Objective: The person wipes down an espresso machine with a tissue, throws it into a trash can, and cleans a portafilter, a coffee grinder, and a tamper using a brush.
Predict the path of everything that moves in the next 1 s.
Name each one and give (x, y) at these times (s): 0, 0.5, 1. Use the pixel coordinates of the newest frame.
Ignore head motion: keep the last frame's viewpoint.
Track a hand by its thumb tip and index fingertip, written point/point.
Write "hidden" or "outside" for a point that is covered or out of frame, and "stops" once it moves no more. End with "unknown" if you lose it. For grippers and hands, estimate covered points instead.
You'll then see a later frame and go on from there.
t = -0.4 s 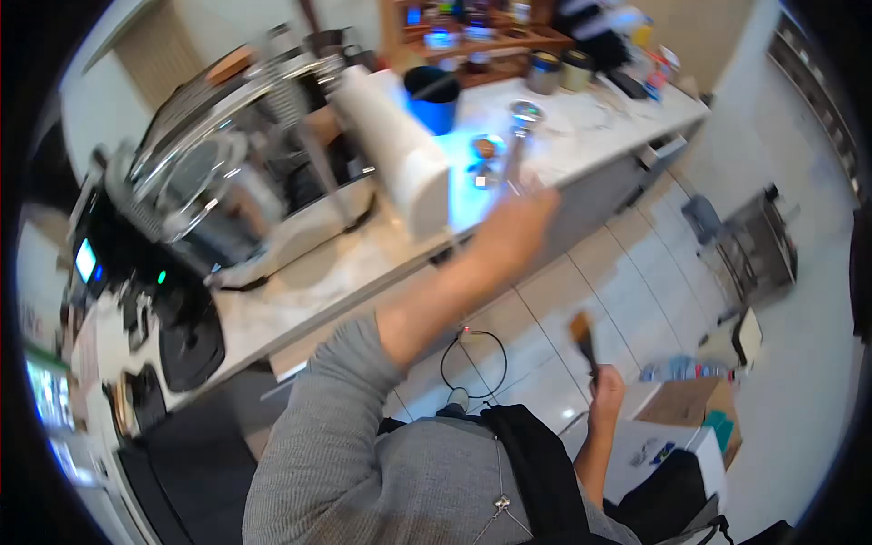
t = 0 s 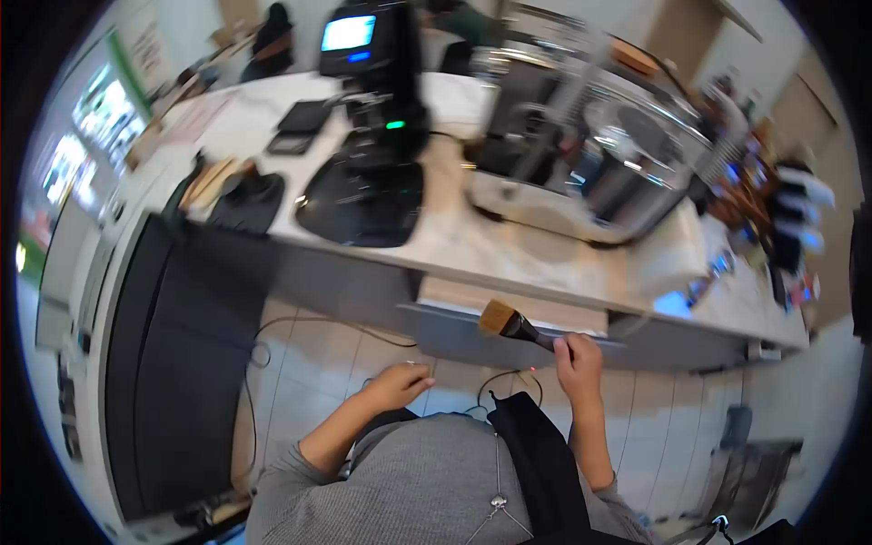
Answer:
black-handled brush with brown bristles: (518, 327) (498, 303) (499, 316)
left hand: (433, 384)/(421, 385) (244, 335)/(240, 325) (217, 248)/(213, 227)
right hand: (565, 341)/(570, 351) (514, 296)/(528, 310) (507, 320)/(527, 316)

